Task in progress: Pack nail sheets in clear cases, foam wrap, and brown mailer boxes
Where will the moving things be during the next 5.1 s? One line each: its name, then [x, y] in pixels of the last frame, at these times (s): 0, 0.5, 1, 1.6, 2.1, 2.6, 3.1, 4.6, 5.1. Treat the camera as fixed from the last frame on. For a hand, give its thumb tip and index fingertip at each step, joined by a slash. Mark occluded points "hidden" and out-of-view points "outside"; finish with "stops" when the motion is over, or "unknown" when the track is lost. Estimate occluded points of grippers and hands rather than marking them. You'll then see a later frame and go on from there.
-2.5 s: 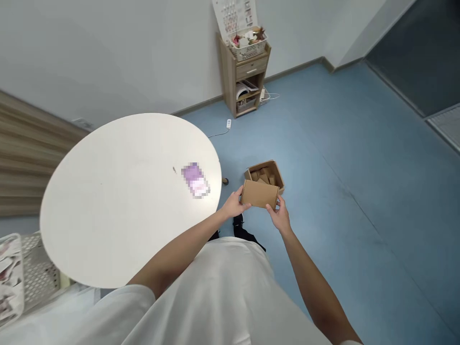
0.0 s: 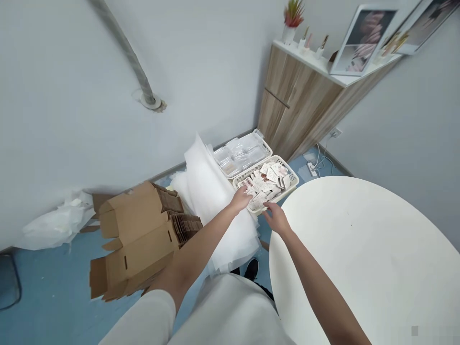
white nail sheet with dark red nails: hidden hidden [254, 183] [335, 298] outside outside outside [303, 246] [291, 223]
right hand: [265, 212]/[262, 204] [252, 187]/[251, 182] [256, 183]/[258, 185] [338, 311]/[336, 308] outside outside outside/[371, 338] [302, 258]/[312, 243] [290, 233]/[298, 221]

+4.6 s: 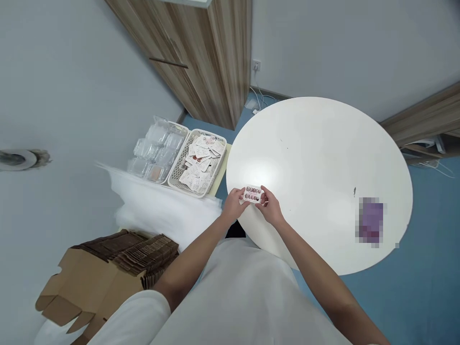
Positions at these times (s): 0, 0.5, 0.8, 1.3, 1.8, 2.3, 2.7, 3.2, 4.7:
white nail sheet with dark red nails: [252, 195] [240, 181] [240, 182] [239, 180] stops
left hand: [249, 202]/[247, 188] [238, 190]/[236, 177] [238, 191]/[235, 177] [237, 189]/[236, 175] [237, 189]/[235, 176] [246, 223]/[242, 209] [234, 251]/[227, 230] [170, 267]/[171, 241] [135, 159]/[136, 156]
right hand: [257, 204]/[260, 186] [245, 189]/[247, 174] [242, 193]/[250, 177] [241, 191]/[248, 177] [241, 192]/[249, 177] [255, 216]/[256, 202] [250, 238]/[247, 230] [188, 236]/[188, 227] unknown

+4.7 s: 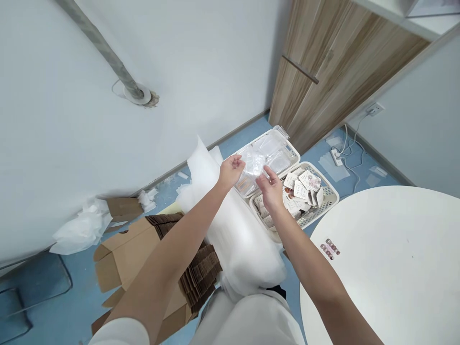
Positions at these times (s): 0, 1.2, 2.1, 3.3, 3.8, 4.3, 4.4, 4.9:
clear hinged plastic case: [254, 165] outside outside outside outside outside outside outside
left hand: [244, 163]/[242, 157] outside outside outside outside outside outside outside

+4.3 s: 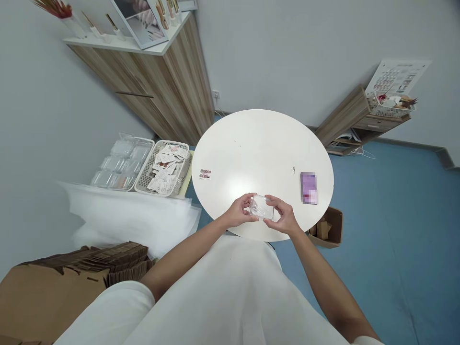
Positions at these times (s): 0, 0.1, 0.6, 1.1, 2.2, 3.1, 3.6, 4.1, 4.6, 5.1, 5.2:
white nail sheet with dark red nails: [205, 174] [205, 174] [205, 174] [205, 174] [205, 174] [206, 176] [206, 175] [218, 183] [257, 204] stops
clear hinged plastic case: [262, 207] [263, 207] [263, 204] [258, 200] [259, 196] stops
left hand: [260, 220]/[259, 195] [260, 221]/[260, 196] [256, 212]/[256, 198] [255, 212]/[252, 203] [253, 210]/[253, 198] [201, 182]/[202, 169] [200, 181]/[202, 170] [212, 190]/[214, 177] [250, 210]/[254, 196] stops
right hand: [266, 221]/[267, 205] [267, 220]/[268, 205] [277, 199]/[271, 196] [272, 199]/[268, 195] [266, 205]/[266, 199] [210, 182]/[212, 170] [211, 182]/[210, 171] [224, 190]/[224, 177] [262, 212]/[263, 197] stops

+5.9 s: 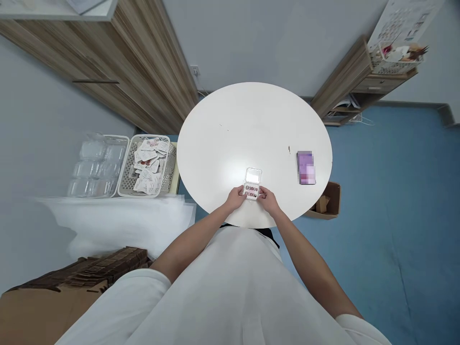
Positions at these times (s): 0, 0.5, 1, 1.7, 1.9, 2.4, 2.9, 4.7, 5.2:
white nail sheet with dark red nails: [251, 192] [245, 197] [247, 203] [253, 201] [255, 200] [259, 197] [261, 195] [193, 161] [193, 160]
clear hinged plastic case: [252, 186] [247, 191] [249, 195] [255, 195] [256, 196] [259, 195] [261, 194] [193, 159] [193, 160]
left hand: [247, 196]/[249, 190] [239, 201]/[239, 190] [239, 206]/[240, 193] [245, 207]/[245, 194] [246, 205]/[246, 193] [254, 203]/[249, 193] [257, 203]/[252, 196] [190, 168]/[186, 159] [190, 169]/[182, 161]
right hand: [258, 198]/[257, 187] [255, 207]/[258, 192] [261, 190]/[259, 184] [267, 192]/[262, 183] [268, 192]/[263, 185] [269, 197]/[268, 183] [270, 199]/[270, 192] [196, 165]/[198, 161] [196, 171]/[204, 160]

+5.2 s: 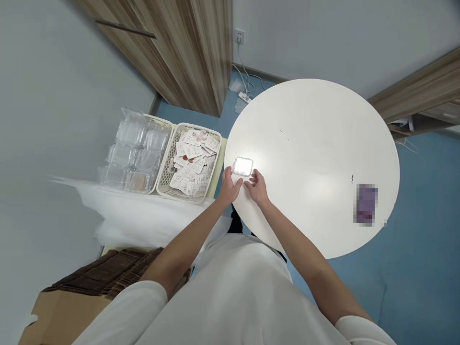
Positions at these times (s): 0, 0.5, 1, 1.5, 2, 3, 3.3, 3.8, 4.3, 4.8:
white foam wrap sheet: [142, 209] [142, 209] [142, 209] [142, 209] [149, 213] [172, 221] [251, 207] [299, 208] [300, 199] [299, 196]
left hand: [240, 179]/[231, 166] [242, 199]/[234, 186] [217, 247]/[211, 238] [203, 239]/[190, 228] [199, 236]/[183, 225] [196, 235]/[187, 229] [245, 229]/[226, 213] [288, 220]/[270, 198] [281, 212]/[273, 194] [285, 224]/[286, 207]
right hand: [246, 182]/[254, 169] [268, 212]/[271, 195] [241, 231]/[235, 223] [194, 236]/[191, 222] [186, 222]/[187, 203] [235, 219]/[226, 214] [303, 231]/[296, 219] [324, 248]/[319, 235] [315, 242]/[314, 229] [295, 232]/[304, 213]

